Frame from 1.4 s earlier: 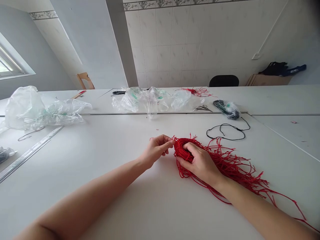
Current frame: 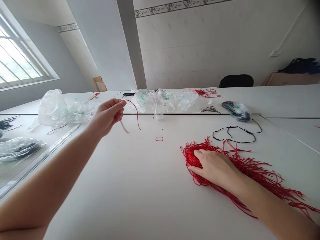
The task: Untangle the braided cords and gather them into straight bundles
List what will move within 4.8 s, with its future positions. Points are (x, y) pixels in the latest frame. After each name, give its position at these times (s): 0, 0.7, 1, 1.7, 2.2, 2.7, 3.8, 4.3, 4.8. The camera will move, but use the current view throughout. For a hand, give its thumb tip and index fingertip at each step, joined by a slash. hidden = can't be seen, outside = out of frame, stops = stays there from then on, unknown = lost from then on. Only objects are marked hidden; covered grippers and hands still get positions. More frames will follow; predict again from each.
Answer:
large bundle of red cords: (230, 170) (230, 171) (229, 172) (229, 172) (229, 172) (229, 172) (216, 169) (212, 167) (218, 167)
plain red cord strand: (127, 101) (114, 143) (173, 173) outside (302, 159) hidden (319, 176) stops
left hand: (124, 103)/(121, 107) (109, 142)/(109, 147) (152, 165)/(155, 169) (167, 161)/(162, 165) (167, 158)/(164, 163) (165, 159)/(164, 163) (165, 161)/(165, 165) (165, 160)/(167, 161) (186, 142)/(184, 146)
right hand: (192, 164)/(200, 164) (187, 159)/(186, 150) (170, 193)/(162, 162) (319, 102)/outside (288, 151)/(285, 149) (261, 140)/(256, 138) (204, 136)/(211, 144) (201, 148)/(196, 146) (214, 142)/(204, 143)

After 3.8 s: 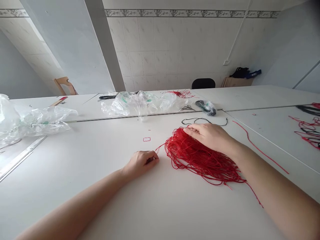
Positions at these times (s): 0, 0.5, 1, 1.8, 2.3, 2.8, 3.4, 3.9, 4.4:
left hand: (156, 160)/(156, 164) (156, 159)/(158, 160) (173, 139)/(171, 142) (184, 168)/(191, 153) (177, 148)/(180, 136) (154, 147)/(157, 146) (168, 144)/(170, 142) (174, 155)/(178, 149) (170, 148)/(173, 148)
right hand: (187, 131)/(193, 137) (185, 142)/(181, 141) (195, 135)/(187, 137) (194, 133)/(186, 125) (197, 145)/(199, 148) (196, 153)/(193, 151) (194, 141)/(181, 142) (194, 146)/(190, 147) (188, 123)/(186, 124)

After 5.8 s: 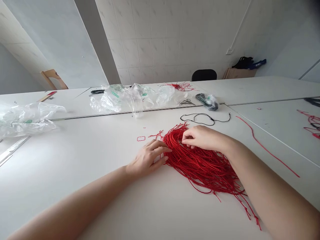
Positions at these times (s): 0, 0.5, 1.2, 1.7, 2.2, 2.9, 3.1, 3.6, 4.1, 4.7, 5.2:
large bundle of red cords: (198, 161) (199, 161) (201, 160) (207, 164) (204, 164) (201, 163) (202, 163) (204, 162) (196, 163) (199, 163) (199, 163)
knotted red braided cord: hidden hidden hidden hidden hidden (167, 140) (168, 133) (187, 111) (178, 123) (159, 149) (155, 152)
left hand: (167, 157)/(173, 153) (167, 159)/(175, 155) (167, 159)/(175, 155) (166, 153)/(171, 146) (163, 153)/(171, 153) (162, 142)/(171, 142) (161, 129)/(170, 128) (184, 104)/(188, 104) (176, 120)/(184, 119) (157, 152)/(156, 153) (153, 155)/(152, 154)
right hand: (186, 143)/(188, 147) (189, 153)/(192, 153) (198, 126)/(202, 130) (195, 134)/(189, 133) (192, 149)/(194, 151) (181, 158)/(185, 160) (180, 153)/(183, 156) (193, 139)/(200, 142) (188, 153)/(190, 150) (213, 102)/(213, 105) unknown

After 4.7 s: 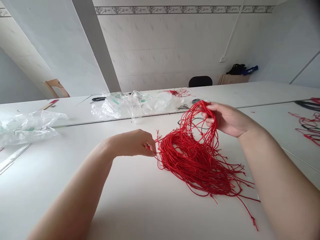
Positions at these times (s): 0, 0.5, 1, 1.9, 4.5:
knotted red braided cord: (157, 152) (154, 155) (145, 115) (123, 116) (155, 125)
left hand: (155, 155)/(154, 156) (152, 159)/(151, 158) (133, 101)/(134, 106) (117, 86)/(119, 86) (153, 117)/(156, 113)

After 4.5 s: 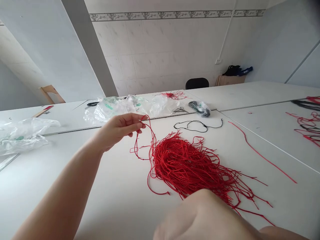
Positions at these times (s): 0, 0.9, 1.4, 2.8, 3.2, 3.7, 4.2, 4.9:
knotted red braided cord: (145, 133) (134, 138) (130, 123) (122, 130) (75, 119) (101, 120) (106, 120) (138, 138)
knotted red braided cord: hidden hidden hidden hidden hidden hidden (191, 112) (192, 105)
left hand: (143, 125)/(146, 120) (135, 131)/(142, 118) (118, 119)/(126, 110) (106, 100)/(116, 101) (66, 85)/(60, 78) (80, 89)/(81, 84) (88, 93)/(93, 87) (143, 121)/(144, 111)

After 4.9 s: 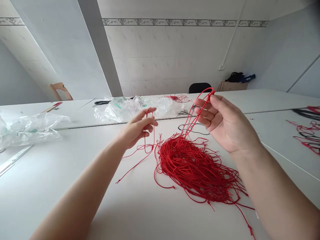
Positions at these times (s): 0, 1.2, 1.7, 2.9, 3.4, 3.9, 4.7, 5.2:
knotted red braided cord: (150, 133) (119, 129) (108, 133) (140, 158) (137, 158) (138, 157) (137, 154) (140, 140)
knotted red braided cord: (202, 107) (143, 103) (111, 133) (143, 156) (140, 149) (142, 153) (140, 146) (144, 140)
knotted red braided cord: hidden hidden hidden (215, 119) (231, 111) (249, 102) (217, 112) (173, 108)
left hand: (156, 118)/(157, 110) (93, 78)/(89, 81) (100, 90)/(99, 79) (168, 129)/(173, 139) (179, 153)/(183, 162) (167, 130)/(172, 138) (178, 134)/(183, 142) (131, 99)/(127, 99)
right hand: (210, 96)/(207, 100) (181, 117)/(182, 121) (171, 161)/(180, 162) (218, 101)/(219, 104) unknown

